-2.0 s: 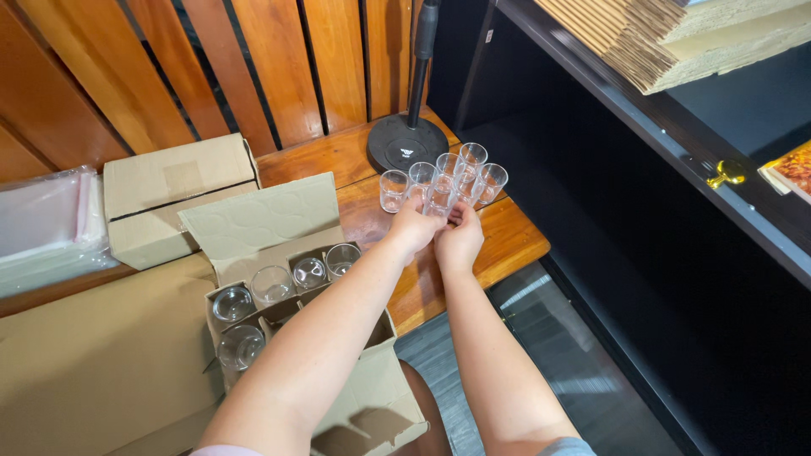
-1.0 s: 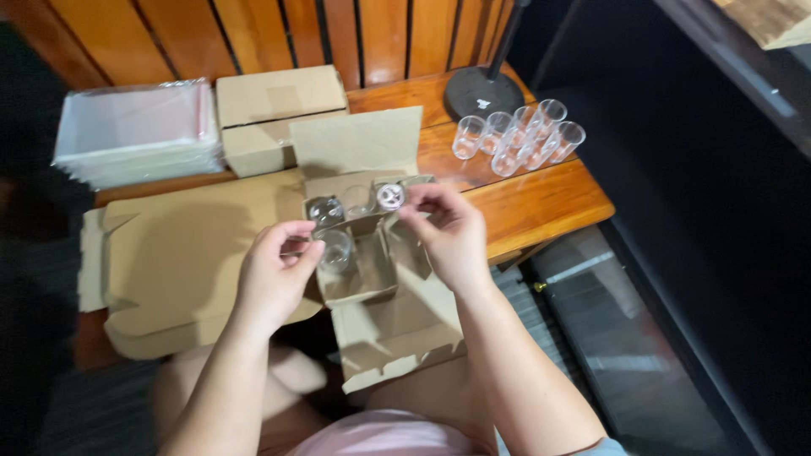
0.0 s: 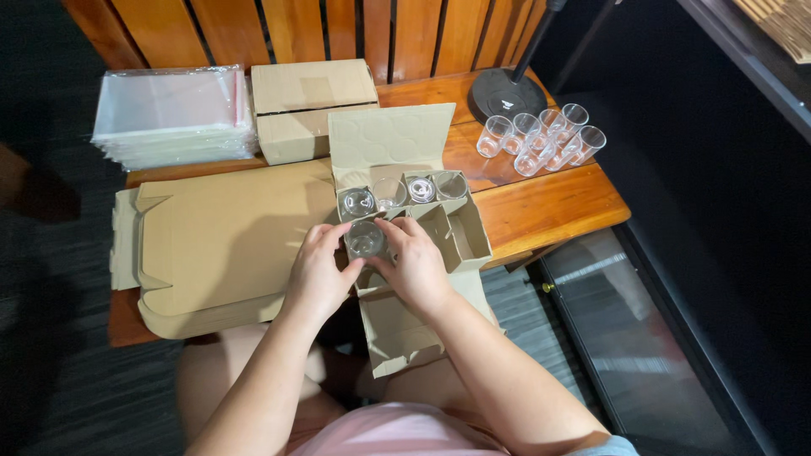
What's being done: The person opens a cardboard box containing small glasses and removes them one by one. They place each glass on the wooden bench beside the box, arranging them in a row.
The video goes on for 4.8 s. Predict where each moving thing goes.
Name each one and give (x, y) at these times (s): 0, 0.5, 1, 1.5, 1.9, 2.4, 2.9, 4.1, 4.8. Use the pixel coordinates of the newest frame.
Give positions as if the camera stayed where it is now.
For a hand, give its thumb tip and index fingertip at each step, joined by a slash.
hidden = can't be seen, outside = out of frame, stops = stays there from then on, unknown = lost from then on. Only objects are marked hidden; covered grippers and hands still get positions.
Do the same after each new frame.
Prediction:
clear shot glass: (365, 239) (365, 240) (365, 241) (366, 242) (378, 230) (451, 192) (510, 165) (516, 153) (511, 156)
left hand: (359, 263)/(348, 228) (358, 263)/(346, 229) (358, 265)/(348, 231) (360, 265)/(349, 231) (373, 254)/(364, 210) (443, 217)/(445, 166) (511, 185)/(502, 155) (512, 165)/(496, 149) (427, 166)/(419, 149)
right hand: (372, 262)/(377, 221) (373, 263)/(378, 222) (372, 264)/(377, 225) (371, 266)/(382, 229) (382, 254)/(395, 214) (441, 214)/(472, 179) (499, 183)/(528, 163) (503, 173)/(525, 164) (513, 182)/(518, 180)

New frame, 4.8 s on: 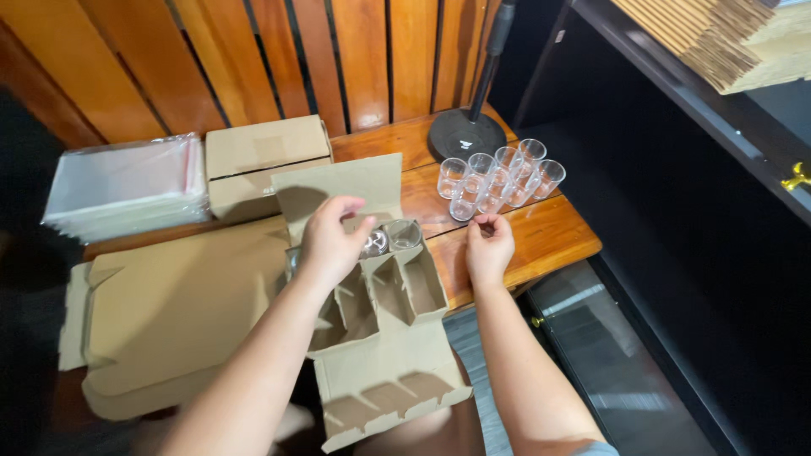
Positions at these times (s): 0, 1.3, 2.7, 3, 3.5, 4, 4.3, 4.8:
clear shot glass: (404, 236) (405, 234) (408, 235) (407, 235) (407, 235) (405, 235) (405, 234) (416, 217)
left hand: (371, 220)/(362, 204) (394, 248)/(389, 226) (394, 250)/(392, 229) (394, 252)/(391, 229) (396, 251)/(391, 228) (396, 251)/(390, 227) (394, 251)/(389, 226) (412, 235)/(404, 199)
right hand: (474, 223)/(477, 220) (403, 250)/(417, 218) (402, 251)/(414, 221) (406, 253)/(409, 225) (408, 253)/(411, 222) (417, 256)/(415, 225) (414, 254)/(416, 219) (416, 240)/(430, 201)

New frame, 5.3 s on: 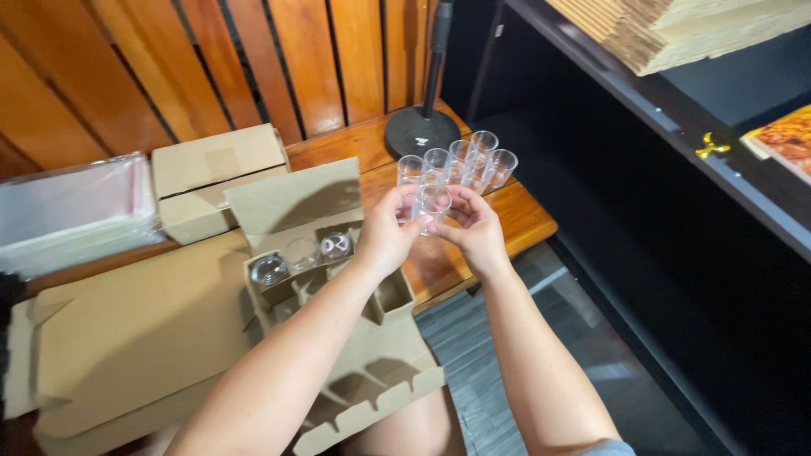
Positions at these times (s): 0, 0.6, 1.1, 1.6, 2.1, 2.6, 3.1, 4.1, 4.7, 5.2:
clear shot glass: (431, 208) (498, 206) (510, 193) stops
left hand: (430, 219)/(418, 187) (504, 219)/(490, 195) (516, 205)/(500, 187) (518, 201)/(503, 185) (505, 236)/(494, 218) (324, 236)/(321, 219) (318, 244)/(320, 231) (324, 256)/(319, 234) stops
right hand: (426, 230)/(449, 186) (489, 218)/(513, 195) (500, 198)/(526, 185) (500, 197)/(527, 183) (531, 210)/(547, 196) (419, 221)/(420, 211) (338, 246)/(330, 232) (332, 256)/(333, 229) (331, 256)/(333, 229) (325, 259)/(333, 232)

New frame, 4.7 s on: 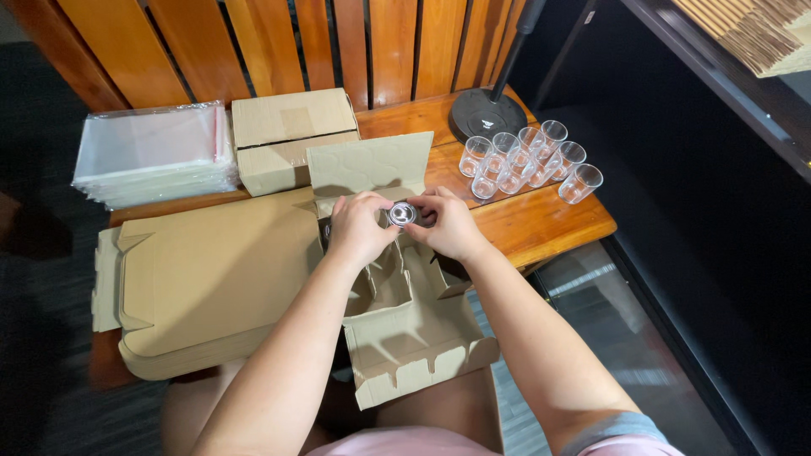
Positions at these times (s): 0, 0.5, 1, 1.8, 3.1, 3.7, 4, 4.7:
clear shot glass: (402, 214) (400, 214) (408, 203) (499, 194) (552, 194) stops
left hand: (395, 229)/(392, 206) (394, 227)/(391, 205) (398, 219)/(395, 195) (499, 202)/(490, 209) (561, 212)/(544, 189) (572, 212)/(549, 186) (571, 208)/(548, 186) (495, 237)/(495, 217)
right hand: (404, 228)/(408, 202) (399, 231)/(406, 206) (406, 219)/(413, 191) (499, 219)/(527, 182) (544, 204)/(570, 192) (549, 200)/(575, 191) (553, 201)/(578, 190) (579, 216)/(589, 211)

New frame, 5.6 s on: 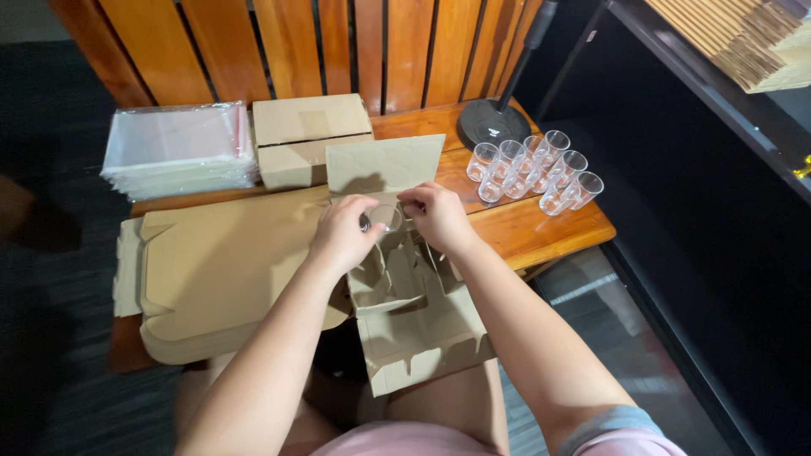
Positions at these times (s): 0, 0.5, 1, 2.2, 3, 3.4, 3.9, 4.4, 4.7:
clear shot glass: (387, 218) (385, 219) (384, 221) (392, 201) (502, 204) (532, 209) (537, 202) stops
left hand: (379, 226)/(377, 203) (382, 230)/(376, 204) (377, 234)/(372, 205) (389, 214)/(384, 185) (511, 214)/(496, 183) (535, 218)/(520, 194) (546, 219)/(524, 196) stops
right hand: (407, 209)/(400, 198) (407, 228)/(397, 209) (400, 236)/(389, 206) (403, 220)/(405, 185) (490, 231)/(520, 183) (520, 221)/(555, 192) (529, 215)/(555, 200) (534, 213)/(557, 202) (536, 209)/(558, 202)

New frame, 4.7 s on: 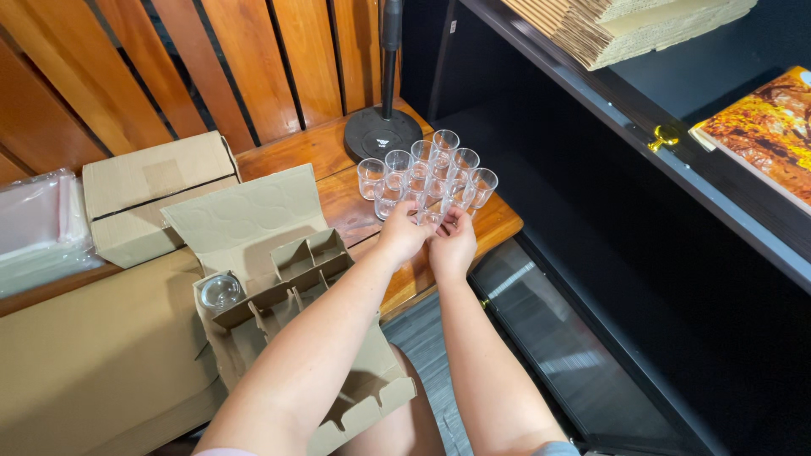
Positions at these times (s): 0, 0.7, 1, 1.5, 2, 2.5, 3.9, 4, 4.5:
clear shot glass: (221, 293) (221, 293) (221, 293) (221, 293) (215, 289) (220, 288) (218, 251) (237, 251) (332, 248)
left hand: (437, 226)/(417, 204) (376, 263)/(370, 238) (255, 283)/(249, 263) (189, 306)/(179, 286) (199, 314)/(189, 291) (205, 318)/(193, 286) (199, 271)/(200, 264) (226, 267)/(241, 266) (338, 275)/(305, 245)
right hand: (426, 222)/(448, 210) (443, 234)/(450, 234) (432, 229)/(440, 230) (269, 256)/(258, 248) (232, 294)/(220, 274) (224, 311)/(221, 280) (210, 285)/(224, 239) (229, 283)/(247, 228) (322, 283)/(344, 237)

